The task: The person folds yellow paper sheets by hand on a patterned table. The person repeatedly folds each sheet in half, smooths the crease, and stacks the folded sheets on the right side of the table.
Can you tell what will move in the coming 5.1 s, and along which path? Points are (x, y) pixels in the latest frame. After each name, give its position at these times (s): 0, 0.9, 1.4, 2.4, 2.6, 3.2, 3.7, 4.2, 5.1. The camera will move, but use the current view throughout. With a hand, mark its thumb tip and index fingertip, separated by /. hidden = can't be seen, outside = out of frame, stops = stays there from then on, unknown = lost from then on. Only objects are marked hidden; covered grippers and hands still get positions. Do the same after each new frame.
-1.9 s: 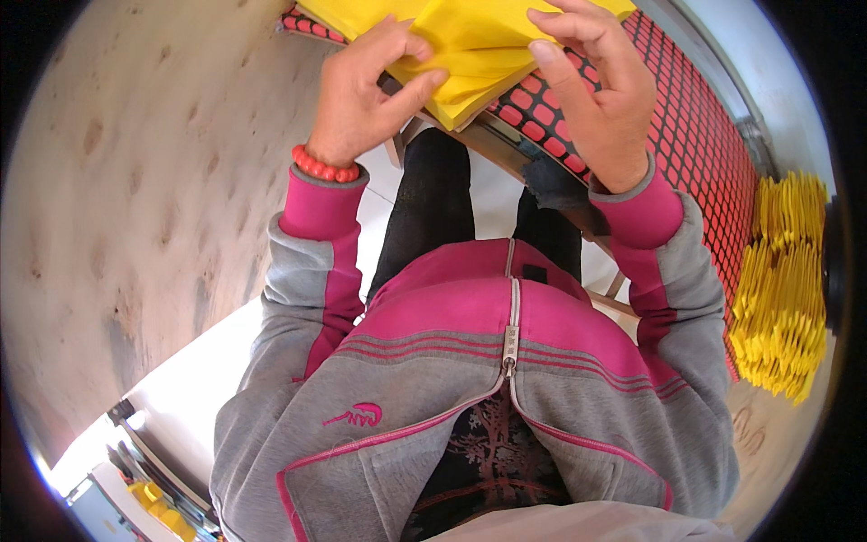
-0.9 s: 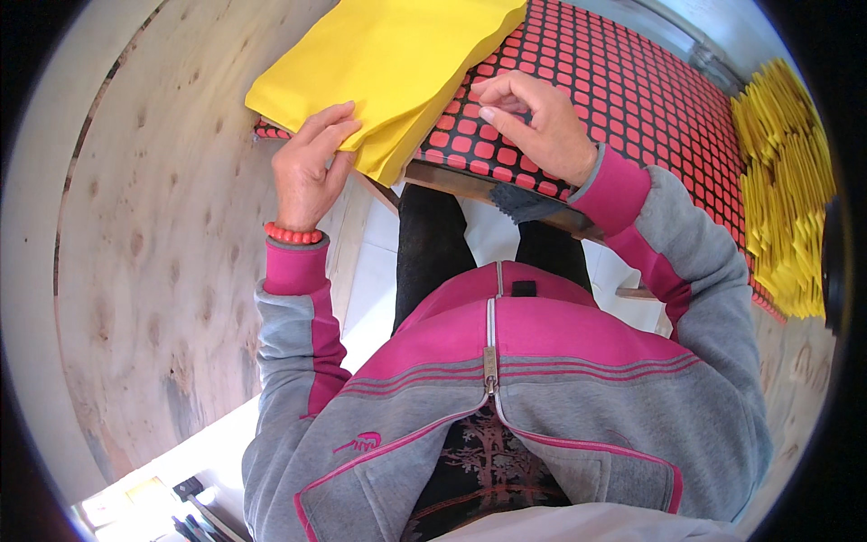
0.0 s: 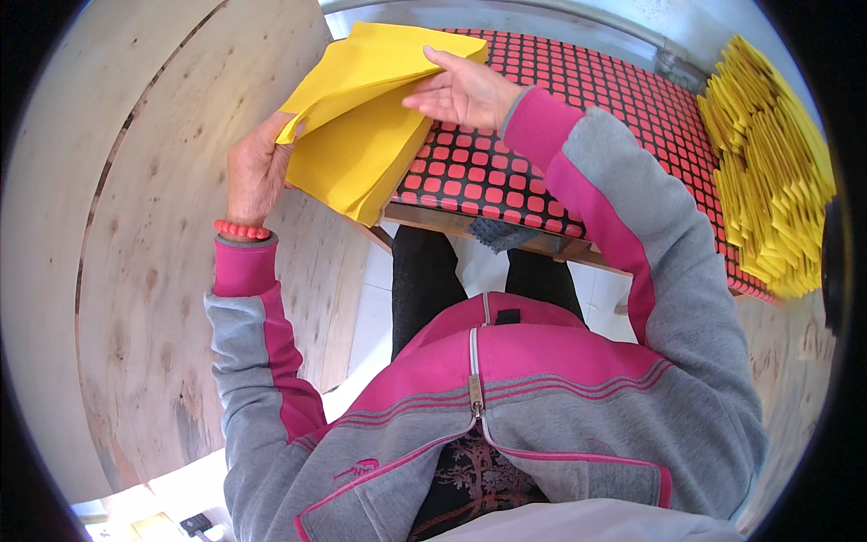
thin bunch of yellow paper sheets: (379, 65) (583, 122) (596, 147) (601, 170) (602, 153) (602, 148) (602, 150) (608, 148) (599, 153)
left hand: (296, 131)/(302, 122) (665, 202)/(654, 195) (592, 114)/(588, 88) (602, 154)/(611, 120) (610, 173)/(614, 117) (609, 170)/(611, 116) (607, 166)/(605, 113) (600, 153)/(592, 105) (588, 134)/(578, 94)
right hand: (422, 47)/(415, 87) (636, 109)/(629, 109) (640, 109)/(635, 111) (641, 87)/(641, 91) (653, 120)/(658, 128) (664, 125)/(663, 131) (642, 95)/(644, 90) (662, 120)/(662, 128) (675, 156)/(674, 153)

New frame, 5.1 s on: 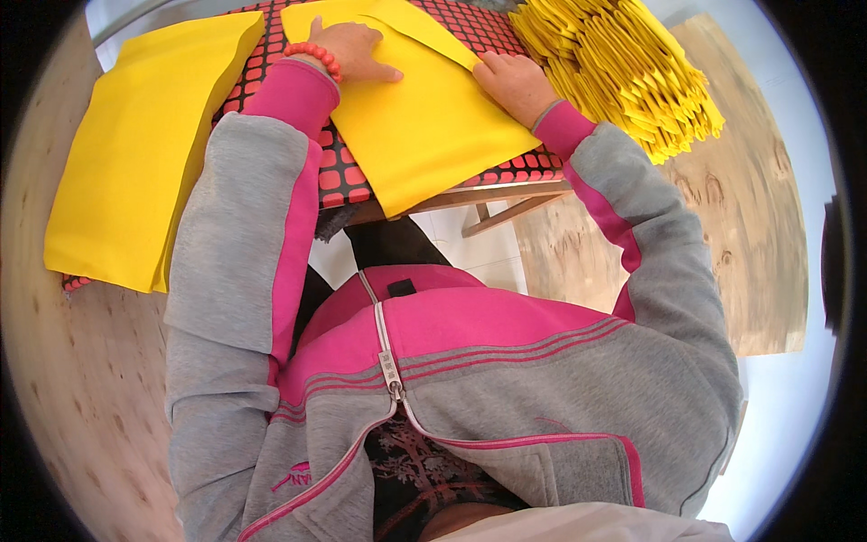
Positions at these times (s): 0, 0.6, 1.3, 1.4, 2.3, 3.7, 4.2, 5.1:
thin bunch of yellow paper sheets: (406, 95) (422, 94) (420, 97) (424, 96) (416, 93) (416, 101) (419, 89) (397, 73)
left hand: (391, 79)/(371, 41) (370, 68)/(355, 37) (379, 73)/(367, 46) (378, 73)/(364, 45) (376, 73)/(359, 48) (361, 66)/(341, 47) (360, 64)/(344, 38) (446, 132)/(440, 98)
right hand: (493, 75)/(491, 72) (512, 99)/(507, 100) (535, 120)/(545, 125) (533, 122)/(541, 115) (456, 20)/(456, 24) (446, 8)/(439, 23) (447, 17)/(449, 25) (500, 76)/(491, 71)

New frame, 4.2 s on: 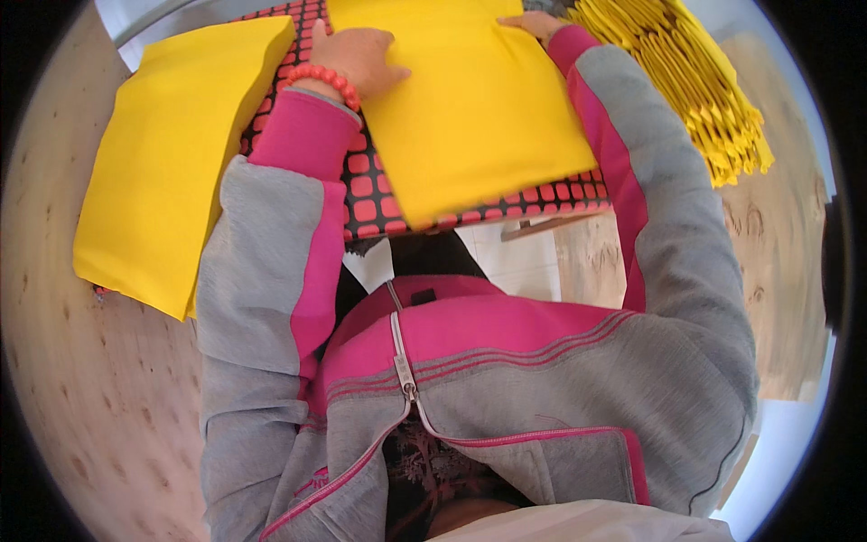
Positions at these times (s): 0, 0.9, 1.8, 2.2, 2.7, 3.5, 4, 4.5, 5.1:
thin bunch of yellow paper sheets: (463, 98) (440, 86) (472, 129) (462, 117) (461, 100) (471, 100) (448, 95) (445, 96) (459, 92)
left hand: (400, 73)/(382, 43) (490, 156)/(485, 119) (394, 196)/(410, 180) (301, 203)/(328, 182) (307, 140)/(309, 135) (300, 124)/(296, 117) (303, 125)/(296, 121) (303, 132)/(302, 125) (300, 122)/(285, 136)
right hand: (492, 20)/(495, 27) (549, 92)/(540, 84) (555, 206)/(548, 179) (584, 192)/(578, 179) (584, 141)/(581, 140) (575, 124)/(575, 117) (579, 134)/(575, 132) (578, 123)/(578, 125) (571, 119)/(583, 105)

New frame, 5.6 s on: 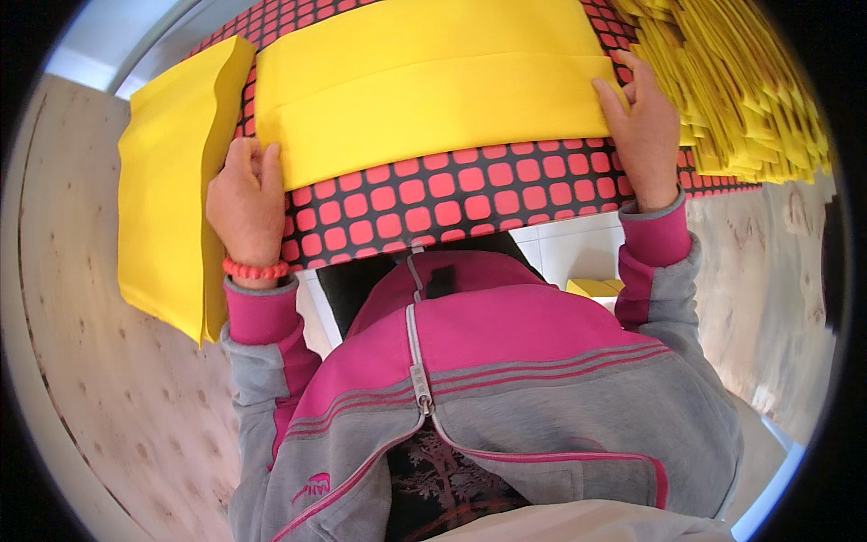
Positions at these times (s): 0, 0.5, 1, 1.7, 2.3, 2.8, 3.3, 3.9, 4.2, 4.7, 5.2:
thin bunch of yellow paper sheets: (431, 75) (422, 71) (416, 77) (436, 78) (423, 79) (435, 76) (434, 63) (456, 131) (433, 165) (424, 212) (453, 139)
left hand: (274, 147)/(261, 157) (432, 169)/(412, 99) (488, 192)/(466, 104) (416, 190)/(390, 110) (477, 216)/(465, 129) (318, 182)/(286, 135) (324, 139)/(354, 103) (316, 189)/(312, 156) (394, 255)/(425, 238) (359, 315)/(375, 265) (296, 115)/(311, 90)
right hand: (598, 82)/(618, 58) (601, 80)/(616, 55) (610, 84)/(629, 60) (509, 181)/(550, 108) (470, 184)/(467, 128) (598, 158)/(625, 120) (594, 120)/(579, 78) (538, 257)/(535, 247) (447, 313)/(436, 298) (533, 210)/(533, 155) (428, 242)/(426, 231)

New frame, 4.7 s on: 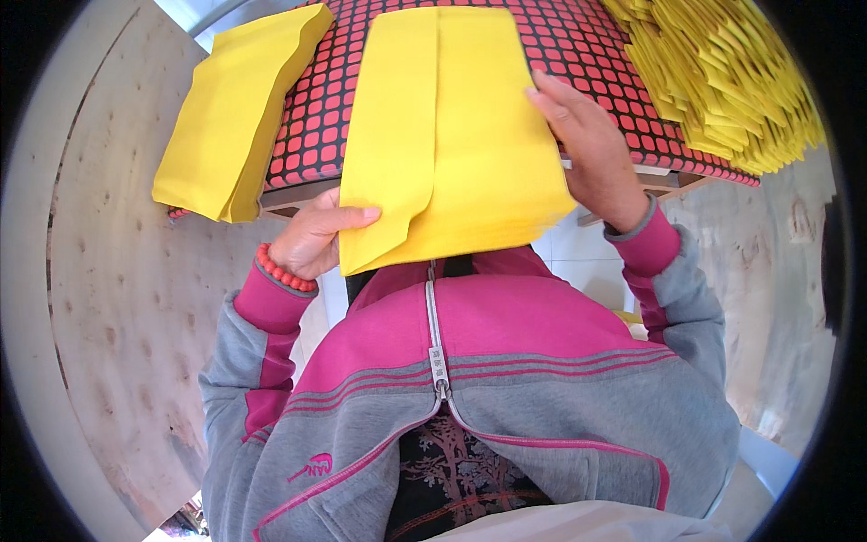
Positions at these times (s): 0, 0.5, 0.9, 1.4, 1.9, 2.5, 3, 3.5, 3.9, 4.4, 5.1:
thin bunch of yellow paper sheets: (447, 129) (476, 97) (483, 104) (466, 93) (470, 78) (472, 76) (460, 77) (473, 79) (492, 75) (499, 72) (501, 75)
left hand: (375, 210)/(398, 183) (357, 69)/(372, 57) (372, 122)/(379, 93) (347, 157)/(361, 129) (330, 107)/(333, 97) (326, 98)/(321, 104) (331, 96)/(321, 85) (471, 97)/(469, 51) (483, 105)/(474, 57) stops
right hand: (536, 148)/(532, 90) (447, 155)/(446, 145) (433, 160)/(435, 152) (496, 142)/(494, 134) (621, 128)/(615, 110) (608, 91)/(612, 85) (607, 87)/(616, 69) (606, 88)/(618, 71) (604, 89)/(620, 69) (516, 131)/(538, 108) (576, 118)/(599, 108)

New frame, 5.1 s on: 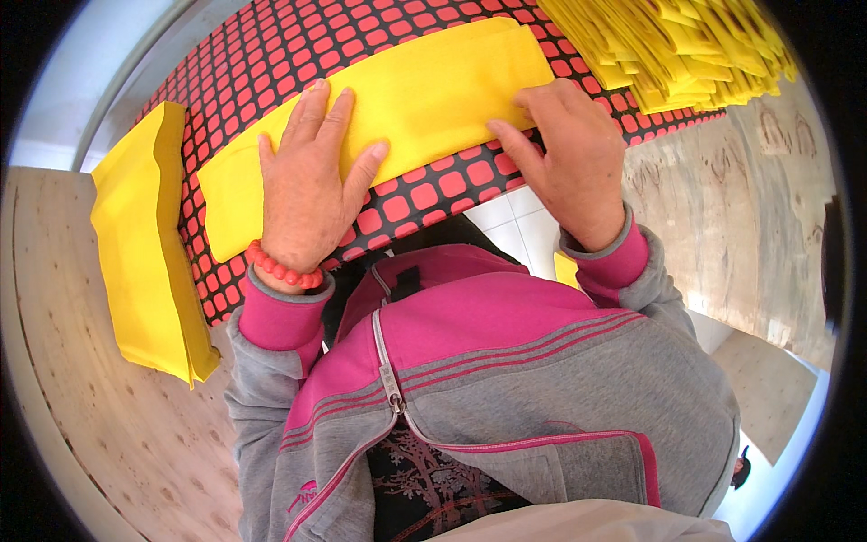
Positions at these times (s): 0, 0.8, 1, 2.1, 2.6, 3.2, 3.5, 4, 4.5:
thin bunch of yellow paper sheets: (386, 111) (361, 123) (344, 134) (341, 127) (355, 128) (362, 117) (370, 115) (354, 124) (354, 126)
left hand: (376, 148)/(344, 97) (375, 139)/(348, 93) (373, 155)/(342, 111) (424, 85)/(371, 38) (287, 173)/(231, 144) (286, 169)/(234, 142) (284, 172)/(232, 145) (452, 122)/(407, 61) (287, 167)/(245, 130)
right hand: (498, 132)/(524, 108) (474, 109)/(479, 71) (445, 98)/(444, 50) (436, 114)/(443, 48) (438, 113)/(445, 50) (321, 124)/(318, 80) (480, 50)/(471, 18) (484, 55)/(473, 16) (374, 73)/(365, 36)

